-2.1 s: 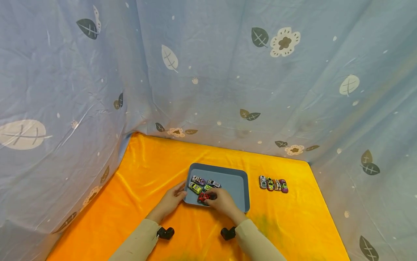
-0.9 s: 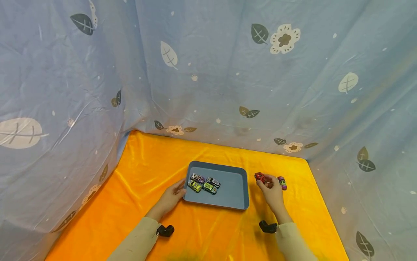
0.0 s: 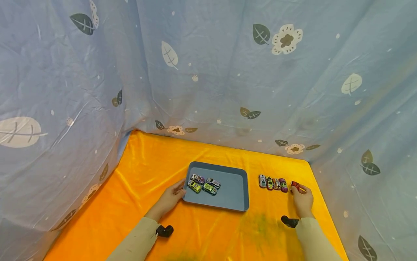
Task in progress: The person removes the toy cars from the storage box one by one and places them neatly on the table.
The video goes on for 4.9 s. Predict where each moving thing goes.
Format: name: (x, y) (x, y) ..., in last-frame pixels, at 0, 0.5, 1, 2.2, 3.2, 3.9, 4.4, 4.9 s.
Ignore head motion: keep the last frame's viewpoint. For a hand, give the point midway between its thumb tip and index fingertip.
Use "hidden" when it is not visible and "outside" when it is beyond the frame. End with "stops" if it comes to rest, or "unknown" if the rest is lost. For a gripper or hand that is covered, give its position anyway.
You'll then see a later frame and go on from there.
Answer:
right hand: (300, 187) (297, 187) (297, 186) (296, 186) (266, 174) (231, 175) (221, 178) (218, 182)

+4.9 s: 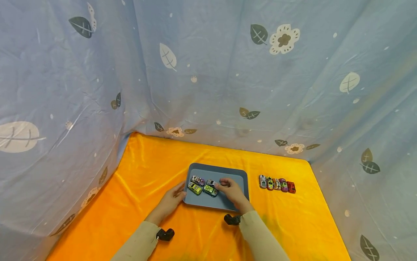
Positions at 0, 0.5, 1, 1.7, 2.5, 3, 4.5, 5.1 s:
silver and black toy car: (213, 183) (213, 184) (214, 184) (213, 183) (219, 180) (238, 174) (264, 194) (264, 194)
right hand: (219, 183) (218, 185) (217, 186) (217, 185) (223, 182) (242, 176) (267, 200) (268, 199)

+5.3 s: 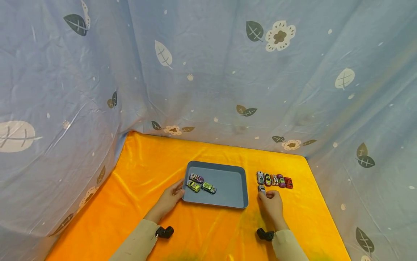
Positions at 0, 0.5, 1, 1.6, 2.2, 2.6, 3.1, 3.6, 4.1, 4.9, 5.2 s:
green and gray toy car: (209, 188) (209, 188) (209, 188) (209, 188) (209, 187) (209, 187) (209, 187) (209, 186) (209, 185) (235, 178) (250, 178)
right hand: (265, 195) (263, 184) (241, 179) (213, 184) (211, 189) (211, 190) (209, 191) (209, 191) (210, 189) (236, 181) (250, 180)

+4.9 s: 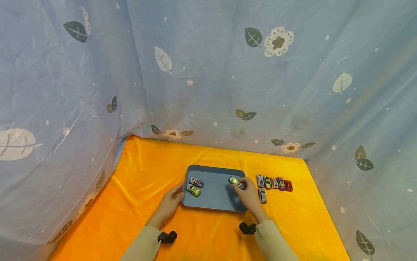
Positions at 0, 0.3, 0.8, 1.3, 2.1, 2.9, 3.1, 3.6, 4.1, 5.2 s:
green and gray toy car: (235, 182) (250, 182) (269, 187) (274, 194) (271, 194) stops
right hand: (236, 184) (250, 183) (270, 188) (277, 195) (273, 196) (275, 192) (272, 187) (245, 180) (223, 183) (198, 194)

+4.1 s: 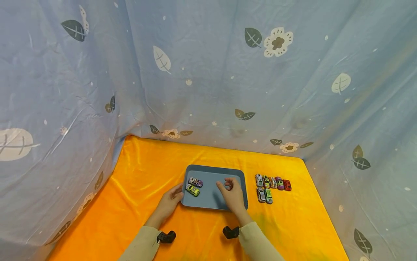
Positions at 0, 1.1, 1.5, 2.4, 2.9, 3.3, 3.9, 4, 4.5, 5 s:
lime yellow toy car: (193, 190) (193, 189) (193, 190) (199, 187) (221, 180) (242, 182) (266, 187) (269, 190) (278, 193) (278, 194)
right hand: (222, 182) (197, 194) (196, 195) (200, 191) (224, 184) (246, 187) (270, 193) (274, 194) (283, 200) (282, 200)

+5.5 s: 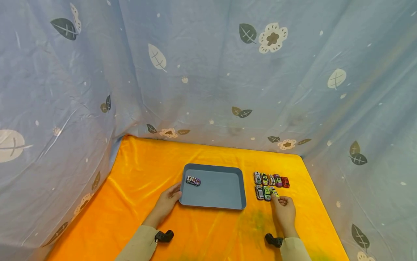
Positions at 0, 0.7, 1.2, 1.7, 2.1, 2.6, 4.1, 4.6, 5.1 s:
right hand: (279, 198) (279, 197) (281, 198) (273, 186) (245, 177) (220, 178) (195, 183) (195, 185) (194, 186)

